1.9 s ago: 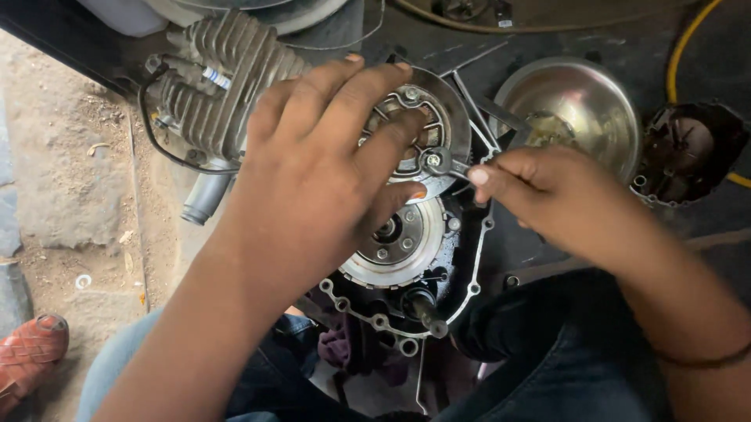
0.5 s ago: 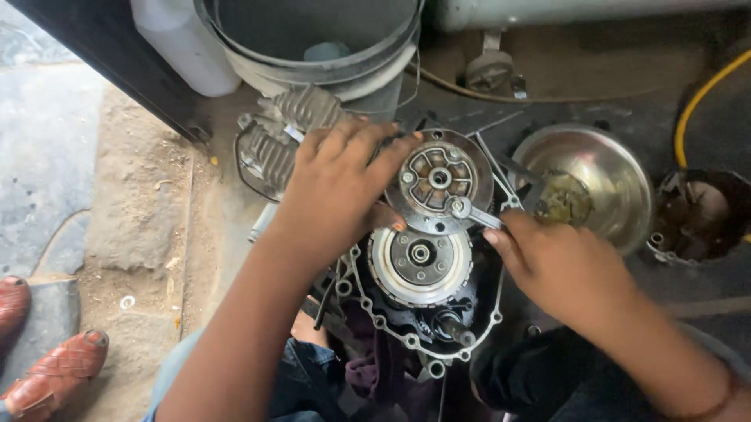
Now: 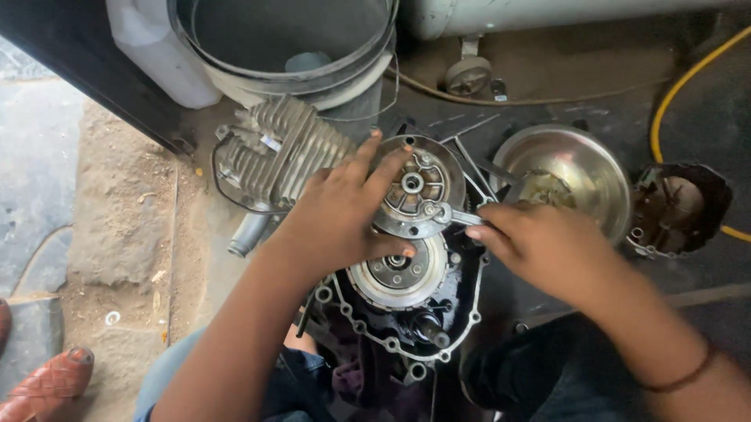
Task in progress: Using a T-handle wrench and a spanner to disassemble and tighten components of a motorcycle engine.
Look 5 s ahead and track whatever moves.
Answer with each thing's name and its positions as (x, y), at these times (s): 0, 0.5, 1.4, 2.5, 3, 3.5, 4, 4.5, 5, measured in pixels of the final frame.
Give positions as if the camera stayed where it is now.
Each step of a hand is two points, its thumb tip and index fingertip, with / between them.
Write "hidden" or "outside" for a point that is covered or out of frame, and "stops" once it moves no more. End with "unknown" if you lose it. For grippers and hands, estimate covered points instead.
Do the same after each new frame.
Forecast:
steel open-ended spanner: (481, 222) (473, 223) (467, 236) (475, 167) (474, 172) (484, 172) (477, 164) (481, 148) (486, 144)
left hand: (407, 260)/(404, 146) (418, 258)/(407, 143) (418, 250)/(400, 146) (392, 261)/(395, 134) (424, 242)/(425, 140) (437, 221)/(431, 147) (406, 227)/(389, 140) (405, 230)/(387, 140) (395, 239)/(381, 150)
right hand: (474, 237)/(482, 217) (461, 236)/(476, 224) (460, 256)/(471, 225) (456, 163)/(474, 172) (458, 166)/(479, 180) (462, 175)/(478, 160) (464, 174)/(466, 156) (463, 166)/(453, 141) (464, 162)/(456, 139)

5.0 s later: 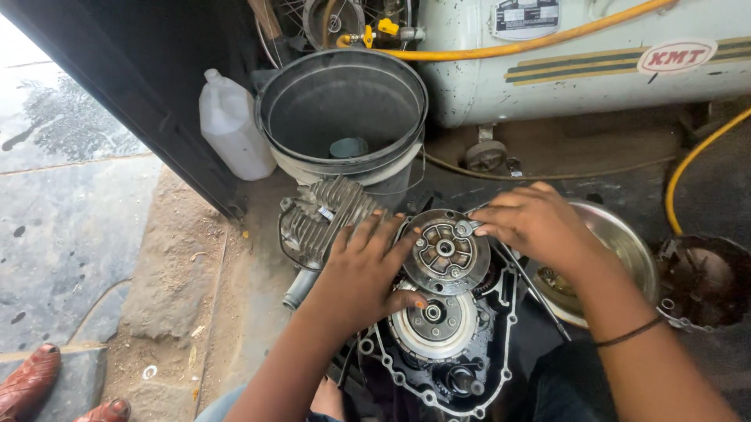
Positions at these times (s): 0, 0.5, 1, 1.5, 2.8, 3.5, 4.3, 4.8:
steel open-ended spanner: (499, 223) (510, 220) (568, 193) (493, 317) (428, 249) (381, 257) (387, 269) (384, 266)
left hand: (424, 303)/(413, 228) (419, 300)/(414, 238) (420, 295)/(413, 228) (421, 296)/(422, 236) (443, 263)/(450, 268) (380, 265)/(375, 256) (389, 276)/(380, 277) (385, 276)/(379, 261)
right hand: (481, 237)/(473, 218) (491, 224)/(486, 200) (573, 174)/(557, 171) (499, 274)/(471, 269) (447, 242)/(427, 227) (515, 221)/(502, 211) (498, 230)/(485, 228) (498, 234)/(485, 233)

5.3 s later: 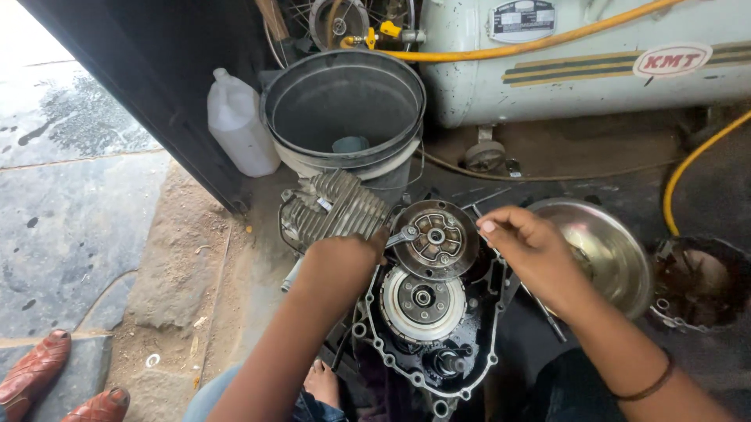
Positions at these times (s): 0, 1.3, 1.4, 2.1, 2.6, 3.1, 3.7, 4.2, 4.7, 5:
steel open-ended spanner: (378, 246) (367, 235) (369, 234) (372, 232) (371, 242) (382, 270) (437, 307) (466, 274) (513, 328) (484, 338)
left hand: (370, 256)/(382, 231) (374, 249)/(383, 222) (377, 249)/(383, 221) (385, 248)/(386, 222) (380, 250)/(371, 232) (398, 295)/(378, 249) (418, 323)/(435, 280) (452, 302)/(442, 248) (401, 273)/(389, 234) (401, 275)/(387, 237)
right hand: (486, 229)/(478, 228) (476, 232)/(476, 225) (474, 231)/(474, 224) (465, 214)/(471, 201) (482, 210)/(483, 203) (470, 221)/(478, 207) (471, 220)/(481, 199) (459, 264)/(441, 272) (518, 279)/(491, 293) (461, 343)/(462, 321)

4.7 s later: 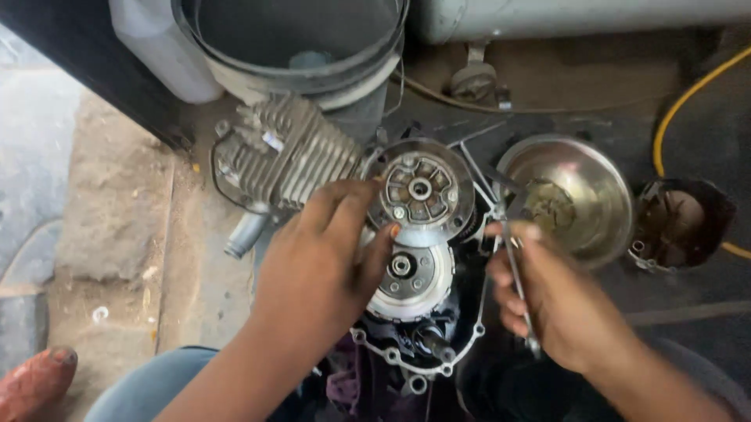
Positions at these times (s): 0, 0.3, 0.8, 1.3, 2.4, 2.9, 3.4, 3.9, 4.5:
steel open-ended spanner: (519, 287) (486, 300) (467, 306) (528, 273) (513, 344) (552, 279) (471, 321) (498, 277) (498, 277)
left hand: (392, 232)/(376, 181) (392, 235)/(373, 184) (389, 246)/(367, 197) (393, 253)/(377, 207) (412, 259)/(397, 215) (424, 258)/(402, 216) (422, 267)/(397, 219) (423, 271)/(397, 223) (415, 254)/(395, 223)
right hand: (528, 232)/(495, 248) (459, 307)/(459, 280) (450, 321)/(438, 283) (532, 272)/(521, 239) (484, 350)/(477, 325) (555, 267)/(543, 254) (482, 294)/(477, 268) (501, 265)/(500, 249) (495, 277)/(489, 260)

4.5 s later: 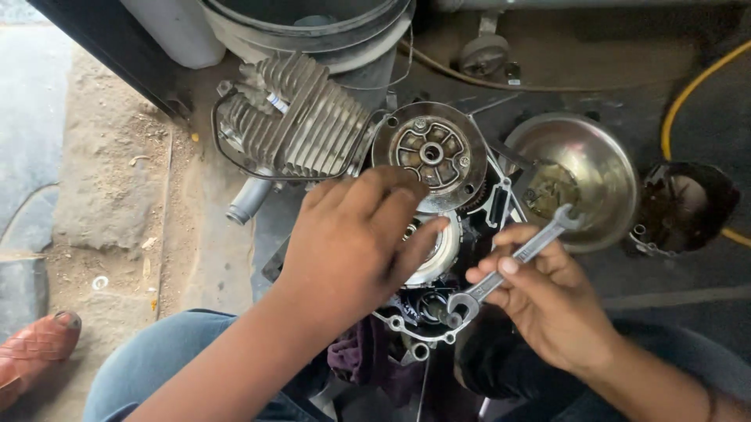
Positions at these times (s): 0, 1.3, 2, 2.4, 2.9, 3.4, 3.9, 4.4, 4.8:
steel open-ended spanner: (514, 263) (535, 310) (555, 321) (516, 356) (514, 352) (529, 338) (486, 362) (509, 303) (528, 255)
motorcycle engine with open crankcase: (375, 188) (375, 188) (380, 196) (368, 201) (372, 209) (382, 215) (391, 205) (380, 216) (376, 218)
left hand: (438, 232)/(417, 200) (411, 205)/(385, 175) (419, 224)/(395, 198) (445, 226)/(425, 192) (424, 223)/(406, 189) (404, 242)/(390, 210) (422, 263)/(404, 233) (405, 232)/(388, 204) (410, 219)/(398, 190)
right hand: (510, 263)/(505, 245) (621, 279)/(589, 325) (568, 313)/(590, 342) (523, 355)/(544, 373) (539, 367)/(536, 376) (588, 322)/(572, 326) (464, 380)/(480, 399) unknown

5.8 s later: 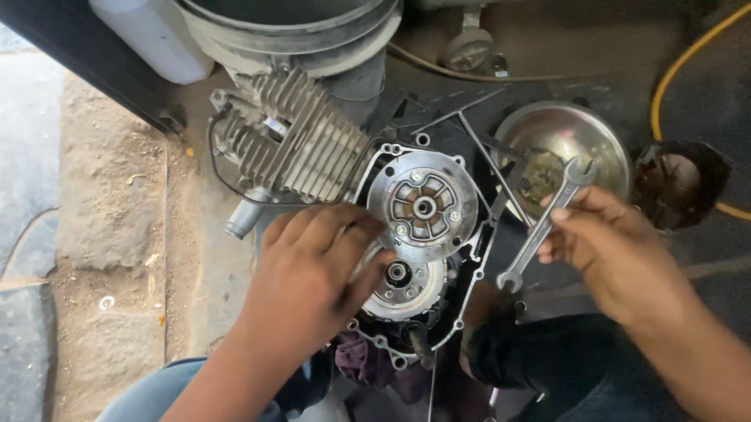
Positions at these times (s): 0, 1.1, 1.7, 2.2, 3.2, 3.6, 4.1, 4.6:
steel open-ended spanner: (546, 225) (503, 182) (512, 205) (511, 209) (513, 219) (517, 222) (514, 226) (513, 235)
left hand: (386, 262)/(379, 233) (410, 261)/(403, 229) (415, 258)/(407, 230) (407, 253)/(399, 228) (383, 236)/(374, 206) (379, 237)/(374, 207) (378, 232)/(373, 203) (370, 227)/(371, 199)
right hand: (553, 214)/(543, 213) (517, 176)/(522, 178) (522, 203)/(525, 201) (528, 211)/(542, 190) (539, 226)/(542, 233) (537, 229)/(547, 243) (538, 236)/(558, 254) (539, 250)/(577, 258)

